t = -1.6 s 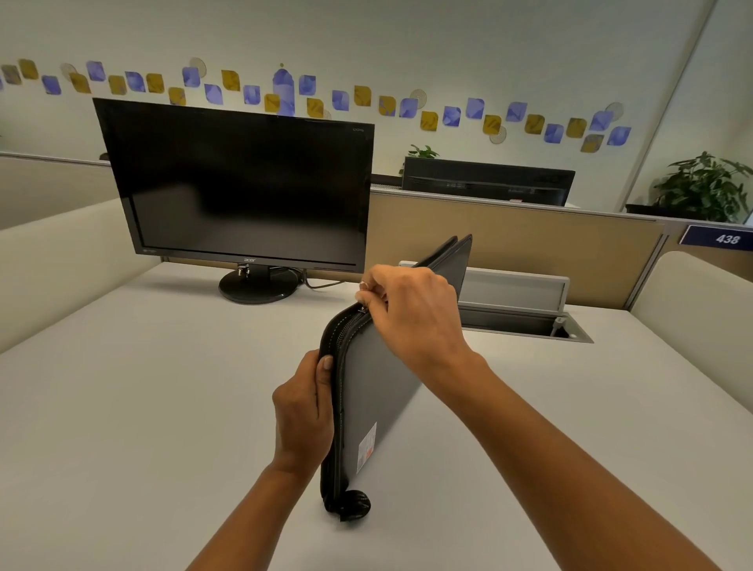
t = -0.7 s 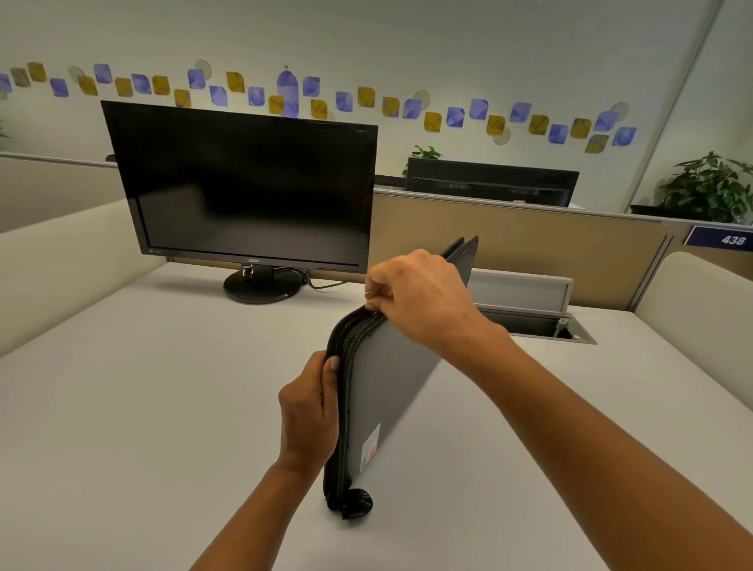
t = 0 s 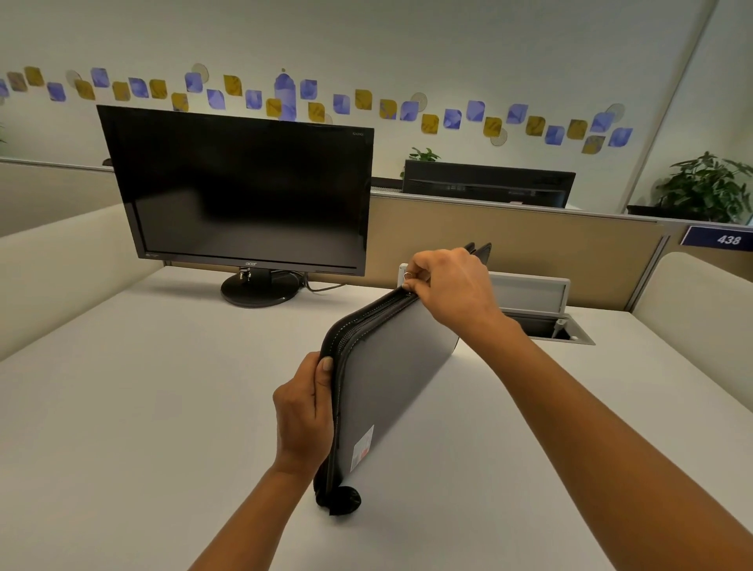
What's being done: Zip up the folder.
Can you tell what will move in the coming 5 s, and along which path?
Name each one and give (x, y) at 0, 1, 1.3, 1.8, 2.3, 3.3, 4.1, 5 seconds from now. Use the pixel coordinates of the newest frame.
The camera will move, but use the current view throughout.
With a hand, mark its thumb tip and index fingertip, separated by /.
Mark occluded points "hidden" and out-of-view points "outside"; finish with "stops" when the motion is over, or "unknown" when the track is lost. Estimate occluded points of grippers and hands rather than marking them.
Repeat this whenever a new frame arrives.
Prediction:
navy and black zippered folder: (386, 371) (378, 366) (360, 376) (361, 367) (361, 352) (356, 342) (344, 346) (353, 360)
left hand: (324, 356)/(337, 375) (344, 323)/(335, 309) (337, 328)/(327, 308) (333, 318)/(328, 303) (298, 326)/(301, 305) (289, 317)/(290, 299) (252, 296)/(258, 281) (403, 316)/(400, 291)
right hand: (402, 274)/(407, 275) (374, 276)/(378, 283) (346, 275)/(347, 278) (359, 276)/(362, 275) (352, 282)/(353, 282) (443, 266)/(447, 267) (435, 263)/(439, 266) (467, 276)/(472, 281)

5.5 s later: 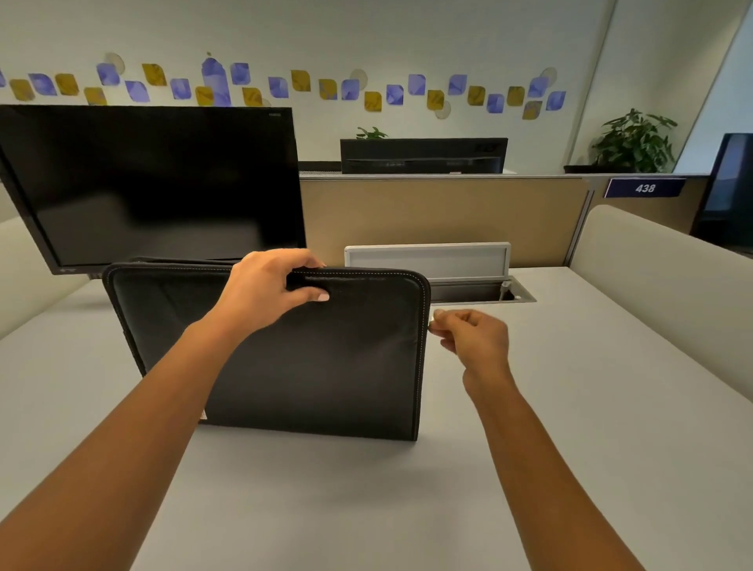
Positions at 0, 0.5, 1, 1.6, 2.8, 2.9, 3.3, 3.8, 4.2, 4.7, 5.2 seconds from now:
navy and black zippered folder: (282, 351) (277, 351) (272, 353) (262, 319) (252, 290) (253, 300) (278, 352) (325, 364) (351, 379) (359, 359) (347, 392)
left hand: (325, 294)/(322, 267) (326, 292)/(320, 261) (386, 293)/(384, 261) (340, 232)/(336, 206) (297, 223)/(279, 188) (312, 232)/(295, 202) (386, 309)/(366, 279) (348, 322)/(342, 301) (286, 308)/(283, 297) (263, 333)/(270, 336) (271, 361)/(270, 371)
right hand: (438, 309)/(438, 315) (426, 362)/(425, 366) (433, 317)/(430, 319) (404, 268)/(403, 271) (412, 316)/(431, 308) (386, 312)/(399, 301) (398, 299)/(369, 283) (437, 324)/(419, 323) (483, 275)/(456, 284) (462, 217)/(442, 228) (416, 380)/(423, 356)

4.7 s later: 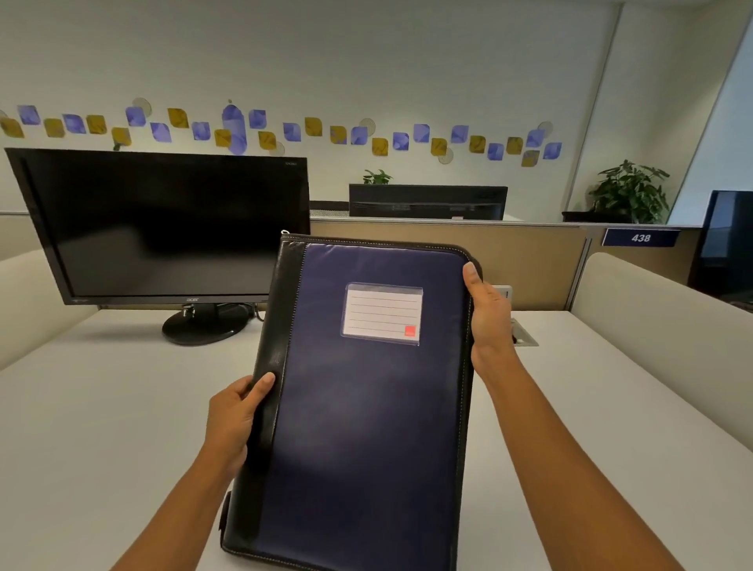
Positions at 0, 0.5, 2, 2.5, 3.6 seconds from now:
navy and black zippered folder: (362, 403) (348, 436) (362, 441) (368, 427) (365, 426)
left hand: (268, 372)/(275, 376) (274, 401)/(272, 411) (350, 527)/(335, 458) (354, 489)/(340, 441) (353, 471)/(328, 432)
right hand: (465, 267)/(446, 277) (419, 426)/(426, 400) (366, 531)/(369, 463) (377, 471)/(380, 438) (365, 456)/(387, 426)

